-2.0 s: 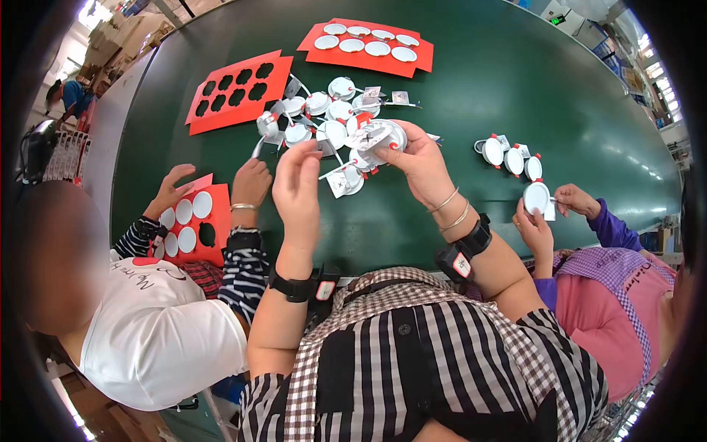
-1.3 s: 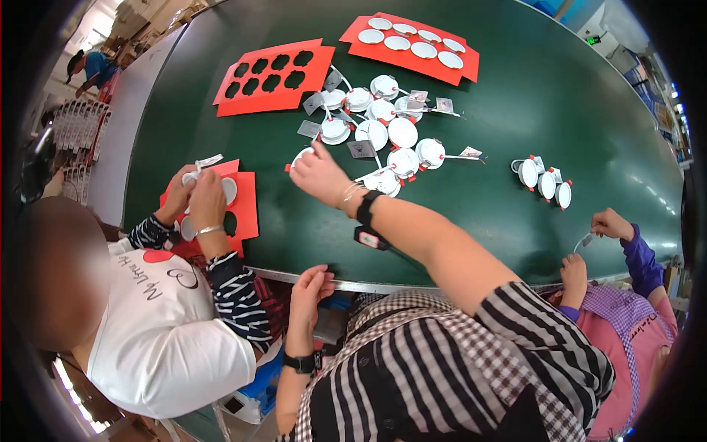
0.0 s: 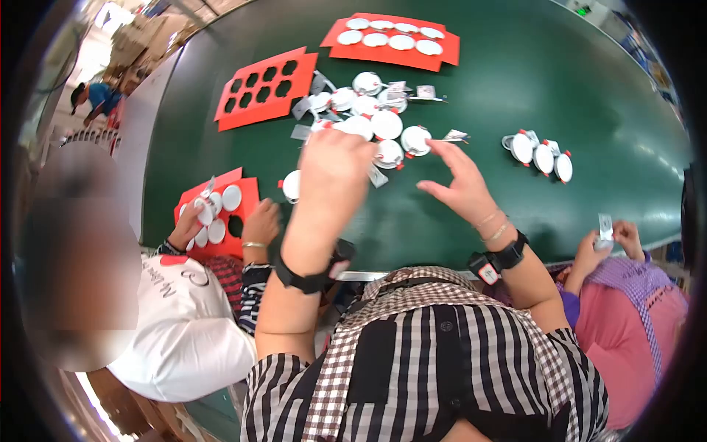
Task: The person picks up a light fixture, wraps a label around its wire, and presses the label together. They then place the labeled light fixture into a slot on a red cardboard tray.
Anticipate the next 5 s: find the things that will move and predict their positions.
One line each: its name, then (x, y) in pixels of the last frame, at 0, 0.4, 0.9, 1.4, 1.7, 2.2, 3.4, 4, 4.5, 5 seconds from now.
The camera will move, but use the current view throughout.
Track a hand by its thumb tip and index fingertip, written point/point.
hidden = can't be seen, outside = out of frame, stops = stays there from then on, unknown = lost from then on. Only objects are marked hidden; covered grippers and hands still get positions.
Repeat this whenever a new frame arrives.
white round light fixture with red clips: (391, 175) (431, 232) (425, 257) (428, 234) (434, 221) (441, 219) (433, 185) (402, 179) (384, 172) (366, 171)
left hand: (368, 160)/(373, 154) (415, 225)/(424, 214) (396, 234)/(399, 227) (389, 207)/(395, 205) (402, 203)/(407, 195) (417, 193)/(419, 188) (408, 196)/(403, 185) (372, 182)/(370, 174) (368, 159)/(362, 128) (331, 163)/(356, 134)
right hand: (426, 179)/(431, 142) (425, 228)/(420, 195) (427, 263)/(418, 242) (432, 248)/(422, 225) (433, 232)/(429, 207) (438, 232)/(432, 207) (436, 199)/(430, 173) (399, 191)/(396, 171) (379, 192)/(380, 163) (368, 180)/(361, 157)

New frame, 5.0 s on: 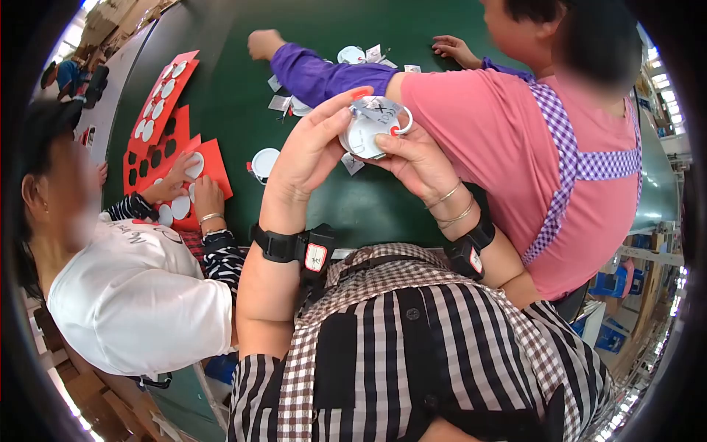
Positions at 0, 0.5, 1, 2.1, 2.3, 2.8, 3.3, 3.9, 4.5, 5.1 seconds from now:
white round light fixture with red clips: (370, 131) (375, 134) (386, 135) (344, 136) (333, 138) (306, 121) (242, 126) stops
white round light fixture with red clips: (307, 106) (307, 106) (307, 106) (307, 106) (307, 106) (307, 106) (307, 106) (313, 103) (399, 151) (454, 158)
left hand: (349, 110)/(368, 90) (375, 120)/(368, 103) (376, 135)/(364, 117) (295, 142)/(318, 154) (314, 136)/(326, 152) (285, 122)/(293, 124) (227, 129)/(218, 137) (323, 115)/(297, 100) (381, 151)/(374, 136) (360, 132)/(379, 136)
right hand: (379, 135)/(370, 114) (379, 144)/(376, 123) (382, 153)/(385, 128) (358, 140)/(344, 135) (344, 141)/(335, 142) (320, 126)/(302, 118) (382, 142)/(368, 129) (414, 158)/(407, 151) (412, 157)/(400, 136) (464, 157)/(453, 131)

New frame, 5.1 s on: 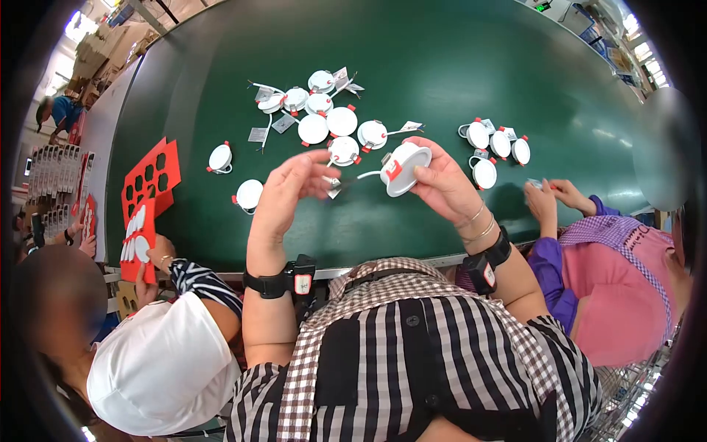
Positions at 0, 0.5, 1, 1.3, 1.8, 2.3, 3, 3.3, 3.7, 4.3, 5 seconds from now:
white round light fixture with red clips: (405, 169) (379, 203) (380, 194) (393, 198) (384, 209) (391, 199) (402, 171) (406, 189) (398, 174) (400, 163) (399, 160)
left hand: (305, 157)/(329, 157) (366, 211)/(387, 186) (361, 178)/(361, 171) (305, 163)/(307, 144) (326, 157)/(329, 149) (357, 185)/(357, 184) (362, 171)/(368, 172) (367, 175)/(370, 172) (366, 173)/(368, 170) (377, 170)/(377, 164) (378, 157)/(371, 149)
right hand: (416, 167)/(405, 140) (387, 186)/(371, 191) (398, 188)/(385, 176) (399, 193)/(394, 186) (391, 206)/(388, 184) (397, 208)/(395, 187) (408, 184)/(405, 163) (395, 205)/(398, 178) (392, 191)/(398, 177) (393, 175)/(404, 164) (387, 177)/(391, 159)

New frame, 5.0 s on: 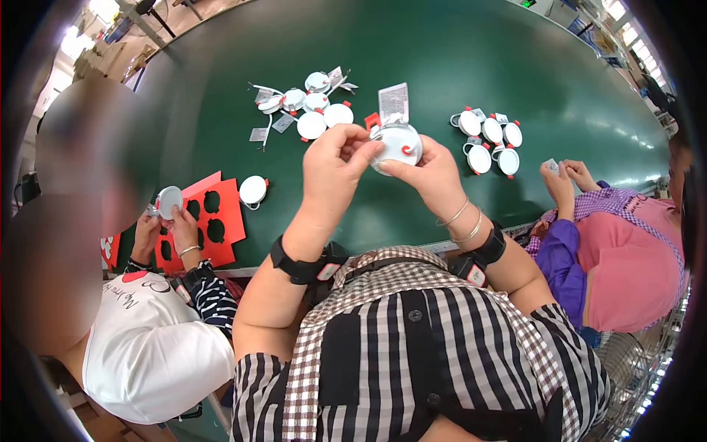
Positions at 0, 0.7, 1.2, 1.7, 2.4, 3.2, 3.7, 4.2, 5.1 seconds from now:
white round light fixture with red clips: (395, 147) (378, 143) (371, 136) (368, 140) (375, 133) (255, 147) (233, 148) (253, 130) (262, 138)
left hand: (374, 144)/(368, 137) (358, 138)/(353, 118) (354, 137)/(352, 113) (310, 114)/(311, 96) (355, 148)/(347, 124) (292, 280)/(296, 268) (287, 302)/(289, 291) (297, 299)/(300, 289) (282, 226)/(272, 209)
right hand: (384, 163)/(388, 147) (383, 159)/(378, 130) (368, 151)/(363, 129) (378, 154)/(368, 133) (385, 150)/(383, 126) (254, 153)/(259, 147) (240, 153)/(234, 143) (259, 138)/(249, 125) (311, 164)/(302, 150)

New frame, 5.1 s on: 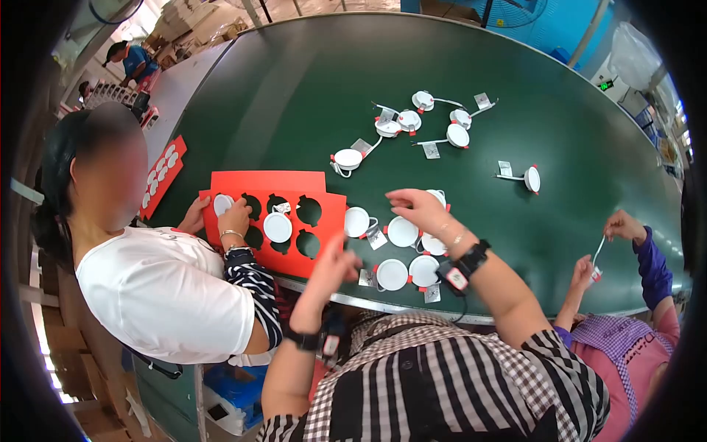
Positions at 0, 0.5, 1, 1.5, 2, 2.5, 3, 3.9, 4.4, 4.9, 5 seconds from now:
white round light fixture with red clips: (392, 274) (392, 274) (389, 272) (399, 281) (403, 271) (444, 262) (397, 276) (356, 260) stops
white round light fixture with red clips: (409, 120) (409, 120) (409, 120) (409, 120) (409, 120) (409, 120) (409, 120) (409, 120) (408, 127) (427, 176) (427, 185)
left hand: (353, 257)/(346, 236) (391, 262)/(386, 250) (383, 266)/(373, 253) (395, 274)/(391, 271) (391, 266)/(389, 262) (389, 245)/(395, 240) (384, 281)/(386, 271) (335, 307)/(333, 301) (356, 300)/(355, 292) (380, 154)/(366, 138) (391, 154)/(384, 141)
right hand: (395, 210)/(390, 194) (464, 260)/(459, 247) (462, 268)/(456, 256) (433, 274)/(428, 263) (418, 280)/(414, 255) (450, 262)/(439, 239) (401, 274)/(395, 264) (427, 132)/(425, 124) (402, 124)/(408, 115) (430, 165)/(425, 160) (431, 178)/(428, 169)

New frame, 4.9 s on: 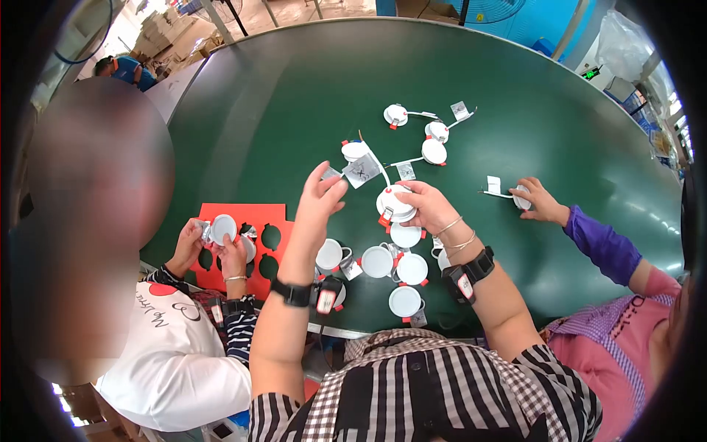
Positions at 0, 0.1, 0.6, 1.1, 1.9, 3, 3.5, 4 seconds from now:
white round light fixture with red clips: (397, 202) (395, 213) (397, 268) hidden hidden (424, 300) (424, 290) (425, 293)
left hand: (340, 185)/(329, 168) (353, 184)/(348, 170) (361, 220)/(359, 208) (434, 297)/(442, 288) (429, 288)/(440, 277) (386, 272)/(388, 266) (395, 264)/(400, 262) (404, 272)/(408, 267)
right hand: (398, 191)/(394, 185) (399, 205)/(397, 194) (407, 260)/(398, 247) (421, 279)/(417, 264) (432, 293)/(427, 281) (433, 302)/(430, 282) (438, 296)/(426, 274) (430, 305)/(423, 283)

